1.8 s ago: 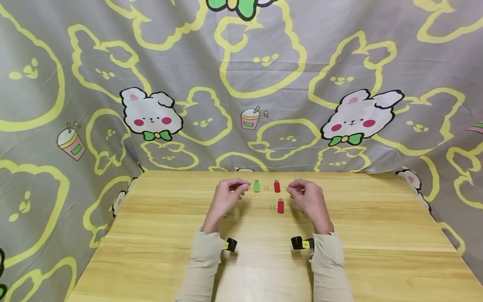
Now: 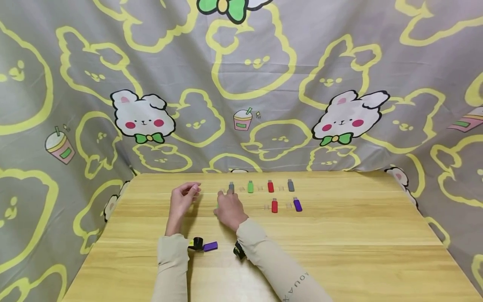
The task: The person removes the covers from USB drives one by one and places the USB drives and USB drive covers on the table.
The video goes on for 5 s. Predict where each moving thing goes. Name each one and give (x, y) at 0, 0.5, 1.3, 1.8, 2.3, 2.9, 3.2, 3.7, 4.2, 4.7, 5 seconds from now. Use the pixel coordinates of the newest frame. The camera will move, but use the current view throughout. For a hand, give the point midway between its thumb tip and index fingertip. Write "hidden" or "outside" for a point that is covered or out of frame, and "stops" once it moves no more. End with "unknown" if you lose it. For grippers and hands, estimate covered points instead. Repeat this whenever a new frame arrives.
green USB drive: (221, 208) (222, 206) (245, 194) (261, 190) (265, 187) (254, 191) (252, 192) (252, 196) (252, 197) (252, 196) (258, 200)
clear USB cap: hidden hidden hidden (259, 200) (261, 194) (250, 194) (247, 192) (248, 193) (248, 194) (247, 194) (241, 188)
left hand: (198, 186) (200, 186) (215, 186) (226, 186) (240, 189) (250, 194) (248, 192) (249, 192) (248, 192) (248, 192) (239, 188)
right hand: (217, 206) (223, 209) (240, 197) (258, 190) (262, 185) (259, 187) (255, 190) (252, 196) (252, 196) (254, 198) (258, 201)

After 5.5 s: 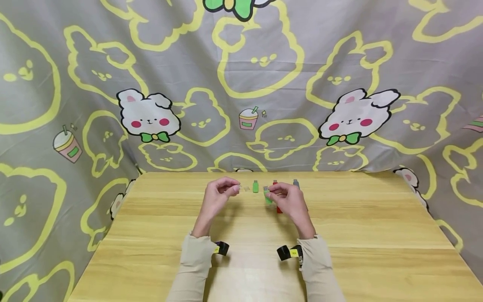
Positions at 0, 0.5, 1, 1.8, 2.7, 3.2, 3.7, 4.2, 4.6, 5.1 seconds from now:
green USB drive: (268, 196) (260, 202) (257, 206) stops
clear USB cap: (241, 187) (239, 188) (239, 188) (240, 190) (250, 205) (250, 207) stops
left hand: (239, 187) (237, 187) (238, 188) (240, 192) (251, 205) (250, 208) (245, 201) (212, 179) (199, 182) (192, 186)
right hand: (268, 194) (261, 199) (258, 204) (261, 203) (282, 193) (284, 194) (283, 194) (262, 194) (236, 209) (215, 238)

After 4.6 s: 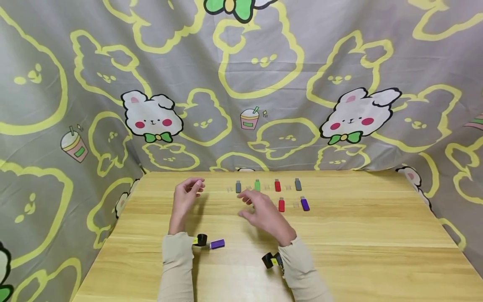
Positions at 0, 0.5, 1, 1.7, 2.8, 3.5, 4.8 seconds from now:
purple USB drive: (217, 244) (217, 244) (216, 245) (225, 235) (261, 192) (262, 189) (259, 194)
clear USB cap: (209, 246) (209, 246) (208, 246) (219, 239) (255, 188) (255, 187) (254, 193)
left hand: (201, 182) (195, 185) (198, 185) (210, 184) (250, 190) (253, 189) (255, 192)
right hand: (238, 208) (218, 236) (216, 246) (226, 239) (261, 195) (264, 190) (260, 196)

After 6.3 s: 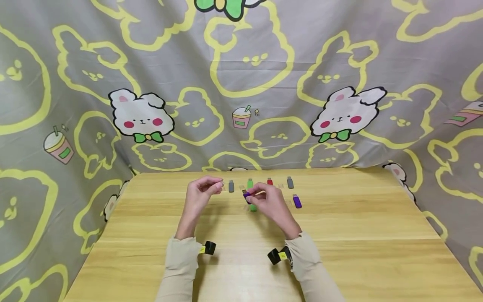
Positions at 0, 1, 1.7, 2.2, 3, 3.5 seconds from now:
purple USB drive: (247, 196) (234, 204) stops
clear USB cap: (223, 183) (222, 184) (220, 186) (221, 189) (222, 196) (223, 204)
left hand: (221, 183) (220, 184) (218, 185) (218, 190) (220, 198) (221, 204)
right hand: (247, 199) (232, 203) (234, 206) (235, 203) (268, 192) (287, 188)

